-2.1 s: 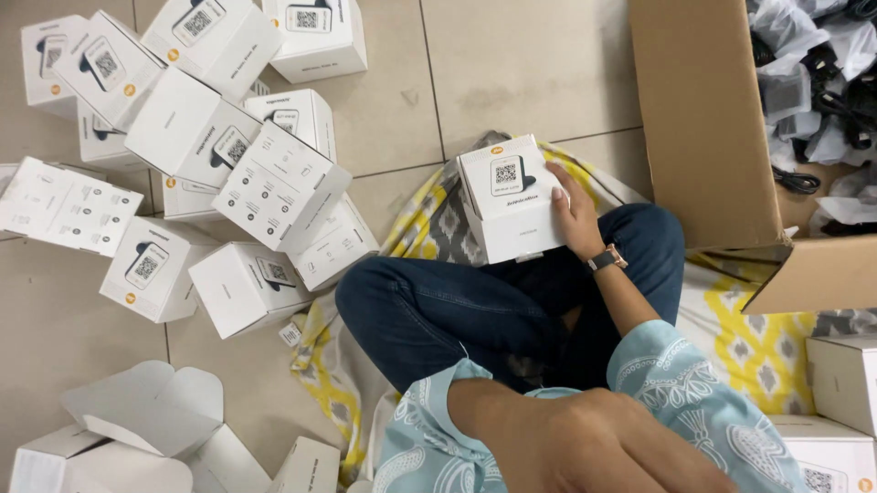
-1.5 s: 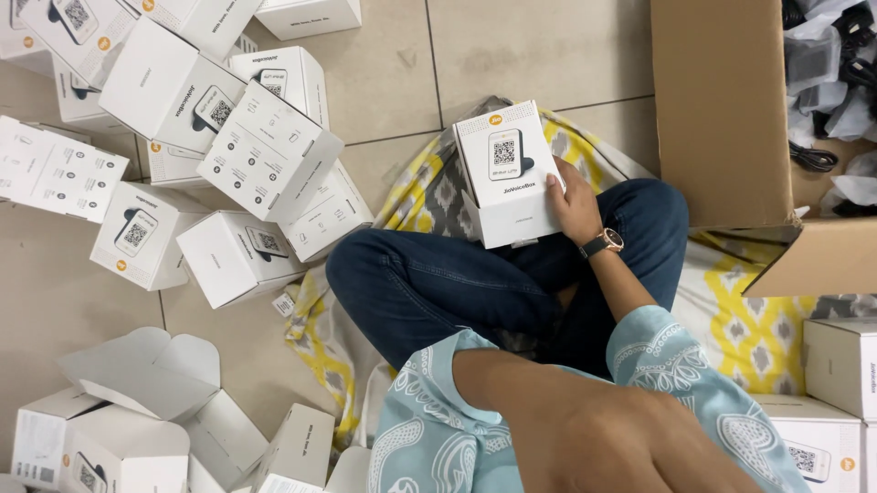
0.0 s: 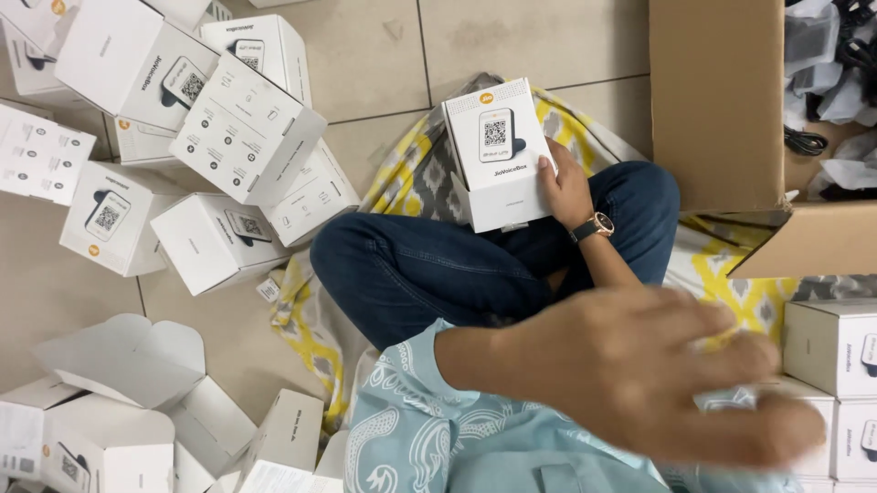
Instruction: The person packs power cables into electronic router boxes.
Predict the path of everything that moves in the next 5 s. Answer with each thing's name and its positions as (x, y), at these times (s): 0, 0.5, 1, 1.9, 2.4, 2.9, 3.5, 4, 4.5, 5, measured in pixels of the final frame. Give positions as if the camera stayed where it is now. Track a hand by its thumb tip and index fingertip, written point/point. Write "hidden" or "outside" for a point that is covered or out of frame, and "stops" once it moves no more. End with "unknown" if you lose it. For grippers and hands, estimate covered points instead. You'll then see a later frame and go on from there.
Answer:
white JioVoiceBox product box: (499, 153) (498, 152) (496, 153) (496, 135) (489, 136) (486, 127) (491, 124) (554, 100) (808, 399) (764, 377)
left hand: (775, 402)/(798, 397) (612, 304)/(620, 291) (527, 349)/(529, 327) (486, 147)/(463, 142) (497, 183)/(483, 162) (487, 189)/(445, 155) (487, 163)/(458, 159) (514, 155)/(497, 127) (798, 404)/(799, 335) (729, 364)/(720, 333)
right hand: (542, 157)/(542, 138) (541, 155)/(543, 133) (541, 157)/(543, 136) (531, 146)/(540, 154) (525, 149)/(534, 164) (506, 174)/(530, 148) (509, 176)/(533, 155) (611, 166)/(600, 147) (738, 452)/(688, 431) (822, 449)/outside

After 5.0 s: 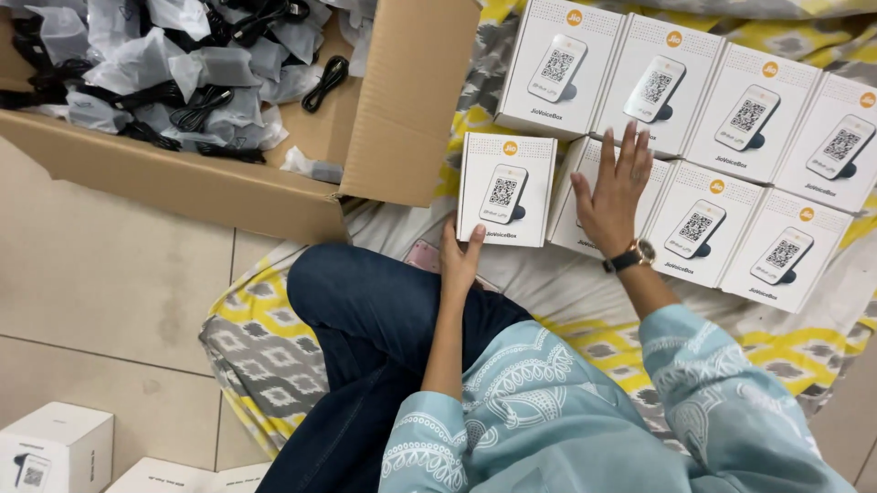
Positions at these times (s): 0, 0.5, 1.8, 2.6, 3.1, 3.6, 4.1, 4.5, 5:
white JioVoiceBox product box: (506, 189) (524, 178) hidden hidden hidden hidden hidden hidden hidden
white JioVoiceBox product box: outside outside outside outside (220, 397) (192, 381) (200, 377) stops
left hand: (482, 226)/(462, 210) (487, 215)/(462, 196) outside outside (275, 413)/(235, 415) (246, 431)/(247, 400) (242, 424)/(257, 403) (233, 399)/(220, 408) (236, 411)/(238, 407)
right hand: (574, 172)/(611, 129) (562, 162)/(591, 114) outside (175, 432)/(173, 430) (226, 347)/(240, 356) (233, 356)/(222, 352) (254, 356)/(258, 348) (262, 363)/(275, 345) (245, 357)/(261, 346)

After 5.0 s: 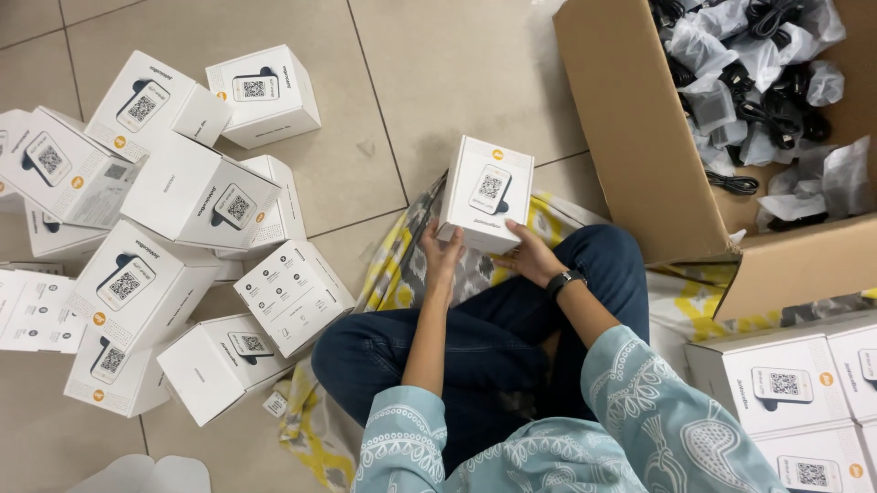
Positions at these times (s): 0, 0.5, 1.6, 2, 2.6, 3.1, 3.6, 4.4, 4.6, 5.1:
white JioVoiceBox product box: (486, 194) (478, 204) (486, 213) (480, 222) (480, 231) (462, 206) (461, 209) (464, 206) stops
left hand: (460, 229)/(433, 221) (466, 235)/(453, 237) (485, 256)/(508, 264) (481, 257)/(506, 275) (489, 276)/(518, 296) (488, 190)/(476, 171) (464, 222)/(469, 170) (470, 225)/(468, 226) (475, 229)/(467, 219) (479, 233)/(487, 210)
right hand: (513, 220)/(499, 223) (504, 232)/(492, 235) (557, 214)/(511, 219) (492, 298)/(492, 284) (476, 271)/(477, 256) (462, 275)/(467, 233) (460, 275)/(467, 236) (465, 271)/(470, 250) stops

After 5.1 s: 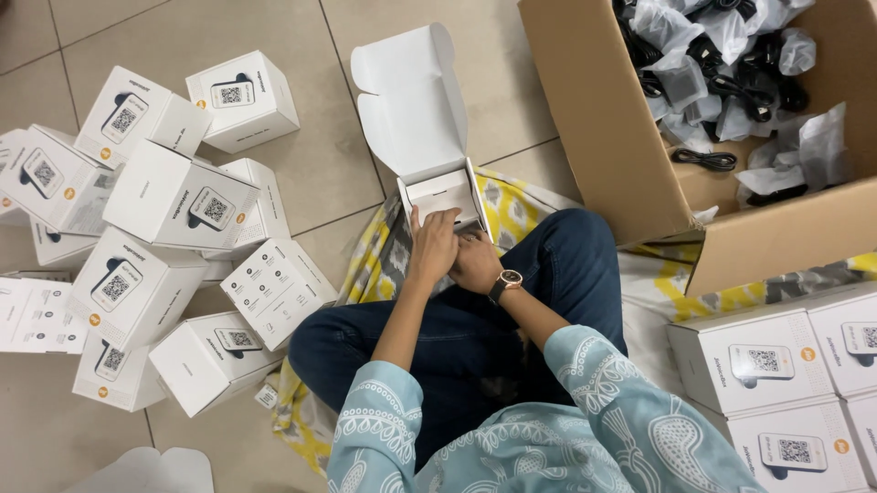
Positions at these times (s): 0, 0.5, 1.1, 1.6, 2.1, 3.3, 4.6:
coiled black power cable: (703, 159) (703, 159) (685, 149) (682, 154) hidden (541, 166) (446, 206)
power adapter in translucent wrap: (819, 148) (819, 148) (819, 148) (819, 148) (814, 134) (490, 170) (437, 212)
left hand: (451, 233)/(458, 210) (650, 180)/(664, 155) (686, 181)/(676, 179) (687, 188)/(687, 174) (685, 188)/(685, 176) (512, 196)/(495, 165) (426, 245)/(418, 238)
right hand: (445, 270)/(448, 248) (643, 221)/(633, 220) (688, 157)/(689, 152) (684, 160)/(691, 151) (770, 138)/(793, 117) (523, 160)/(506, 148) (428, 233)/(440, 232)

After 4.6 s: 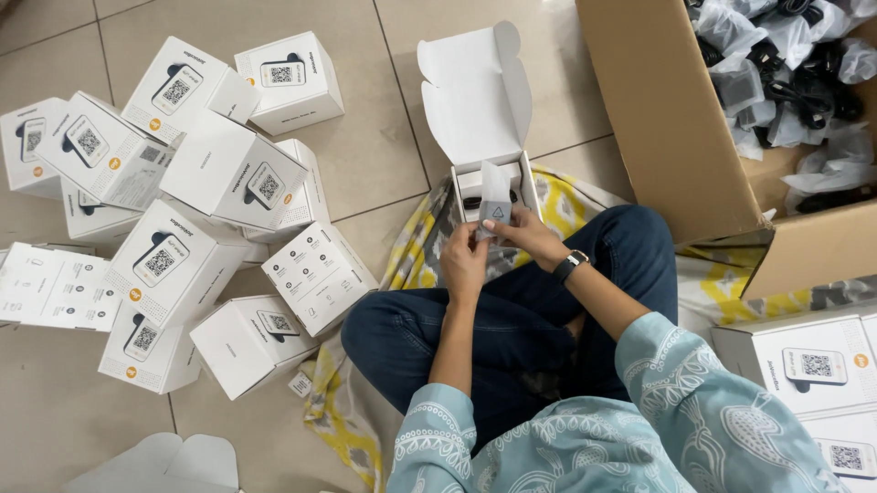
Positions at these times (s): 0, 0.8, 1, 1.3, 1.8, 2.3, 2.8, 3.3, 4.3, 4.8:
power adapter in translucent wrap: (495, 203) (489, 219) (496, 221) (500, 218) (471, 216) (500, 204) (512, 191) (509, 189) (504, 194) (502, 196)
left hand: (486, 235)/(478, 228) (492, 248)/(472, 200) (508, 247)/(481, 202) (503, 248)/(478, 202) (478, 227)/(441, 207) (494, 219)/(478, 191) (495, 211)/(488, 180) (490, 205)/(476, 183) stops
right hand: (487, 223)/(495, 223) (484, 244)/(494, 224) (490, 236)/(496, 221) (492, 239)/(500, 218) (514, 237)/(517, 210) (509, 237)/(514, 216) (512, 236)/(514, 215) (510, 235)/(513, 214) (504, 237)/(509, 214) (500, 236)/(509, 205)

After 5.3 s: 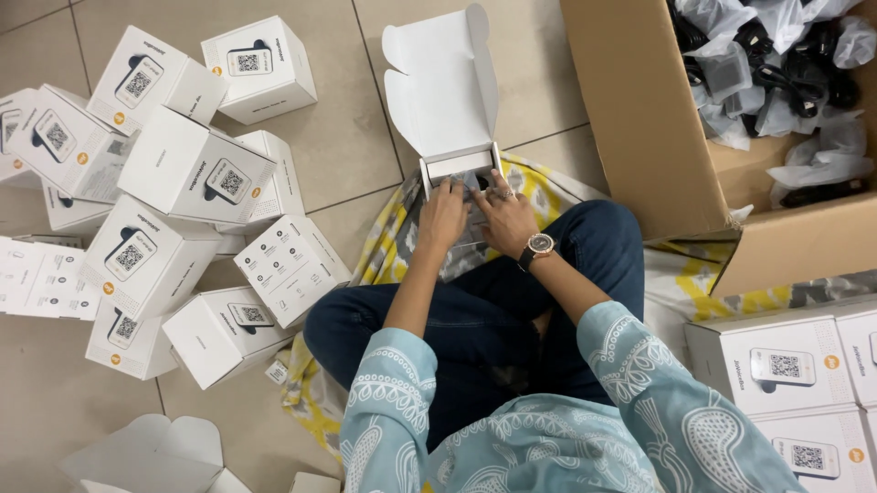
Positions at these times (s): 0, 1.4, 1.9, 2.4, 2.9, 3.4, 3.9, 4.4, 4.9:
white JioVoiceBox product box: (462, 192) (469, 195) (464, 196) (463, 190) (465, 191) (465, 195) (485, 192) (489, 194) (471, 206)
left hand: (468, 204)/(457, 182) (481, 239)/(477, 180) (458, 203)/(462, 171) (460, 202)/(460, 165) (486, 200)/(459, 163) (449, 172)/(420, 148) (480, 218)/(464, 208) (463, 226)/(448, 209) (476, 244)/(468, 244)
right hand: (486, 230)/(475, 186) (495, 225)/(502, 175) (488, 231)/(503, 176) (491, 231)/(504, 177) (493, 231)/(506, 176) (492, 231)/(504, 175) (518, 200)/(524, 179) (522, 210)/(517, 200) (538, 225)/(523, 233)

